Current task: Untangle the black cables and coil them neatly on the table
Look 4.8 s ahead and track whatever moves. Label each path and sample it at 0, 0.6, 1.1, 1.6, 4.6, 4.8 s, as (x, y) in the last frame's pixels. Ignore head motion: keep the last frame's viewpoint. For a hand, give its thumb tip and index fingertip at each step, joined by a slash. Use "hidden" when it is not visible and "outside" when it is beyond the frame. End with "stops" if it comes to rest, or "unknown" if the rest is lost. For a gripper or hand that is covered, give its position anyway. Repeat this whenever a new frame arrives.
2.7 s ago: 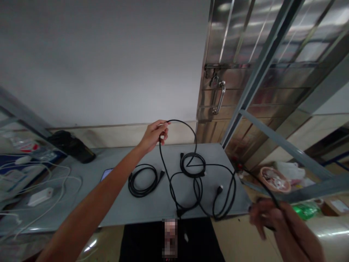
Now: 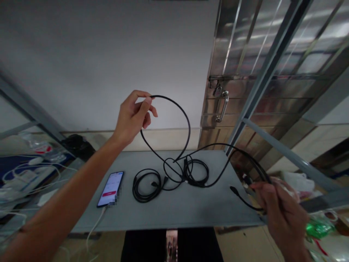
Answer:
black HDMI cable: (183, 149) (181, 129) (169, 128) (156, 110) (120, 103) (122, 130)
black HDMI cable: (199, 173) (219, 178) stops
left hand: (152, 98)/(152, 100) (139, 11)/(142, 31) unknown
right hand: (255, 186)/(246, 186) (233, 190)/(227, 189) (231, 186)/(225, 190) (182, 197)/(183, 186) (150, 174)/(152, 172) (191, 164)/(187, 180)

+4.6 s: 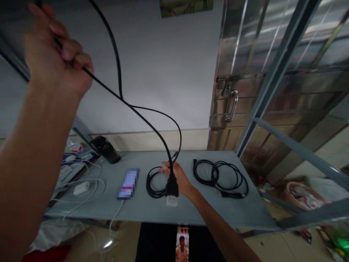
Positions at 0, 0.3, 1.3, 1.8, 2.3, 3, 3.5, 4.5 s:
black HDMI cable: (136, 108) (139, 131) (197, 182) (193, 185) (191, 193) (201, 193) (192, 195) (186, 195)
right hand: (162, 170)/(164, 169) (200, 162)/(196, 177) (214, 184)/(227, 216) (212, 187)/(222, 209) (216, 182)/(211, 194) (206, 180)/(200, 200) unknown

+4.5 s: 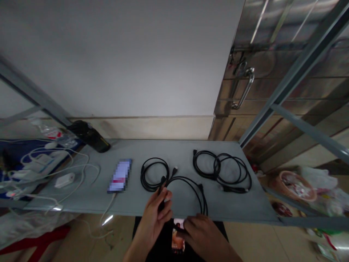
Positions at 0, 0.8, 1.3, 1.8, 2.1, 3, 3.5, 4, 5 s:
black HDMI cable: (184, 191) (183, 190) (186, 191) (187, 193) (182, 197) (175, 205) (179, 205) (183, 209) (190, 221)
left hand: (169, 189)/(168, 191) (161, 190)/(159, 203) (163, 190)/(164, 200) (163, 193)/(161, 206) (158, 190)/(165, 191) (162, 190)/(170, 195) (176, 196)/(178, 195) (171, 199)/(176, 199) (193, 218)/(188, 221)
right hand: (182, 235)/(182, 234) (206, 206)/(207, 197) (213, 196)/(210, 190) (217, 194)/(210, 200) (239, 190)/(230, 192) (192, 183)/(191, 192) (189, 195)/(187, 202) (200, 190)/(199, 203) unknown

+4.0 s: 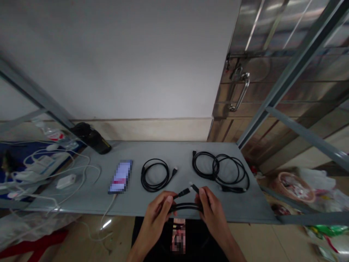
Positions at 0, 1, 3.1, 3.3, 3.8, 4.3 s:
black HDMI cable: (183, 207) (189, 216) (156, 165) stops
left hand: (172, 196)/(177, 197) (192, 215)/(188, 219) (144, 175)/(152, 177) (145, 182)/(158, 181) (153, 186)/(160, 179) (160, 189)/(163, 181)

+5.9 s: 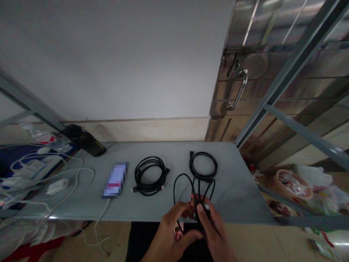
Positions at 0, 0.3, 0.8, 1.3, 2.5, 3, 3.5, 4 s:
black HDMI cable: (194, 198) (191, 197) (190, 197) (191, 198) (183, 187) (188, 187) (179, 190) (195, 202)
left hand: (201, 233)/(198, 207) (194, 223)/(193, 199) (177, 202)/(181, 208) (186, 204)/(182, 184) (101, 185)/(109, 190) (73, 189)/(83, 200) (112, 189)/(119, 198) (181, 196)/(180, 195)
right hand: (198, 212)/(195, 200) (195, 208)/(191, 196) (208, 199)/(200, 194) unknown

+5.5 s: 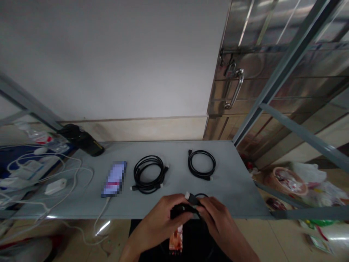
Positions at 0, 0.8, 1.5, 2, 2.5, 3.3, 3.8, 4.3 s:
black HDMI cable: (192, 208) (196, 193) (197, 193) (196, 194) (191, 194) (189, 198) (194, 201) (195, 201)
left hand: (193, 215)/(198, 213) (186, 197)/(190, 194) (188, 210)/(180, 184) (190, 207)/(194, 198) (166, 190)/(172, 189) (178, 194)/(178, 190) (160, 187)/(161, 190) (167, 189)/(168, 191)

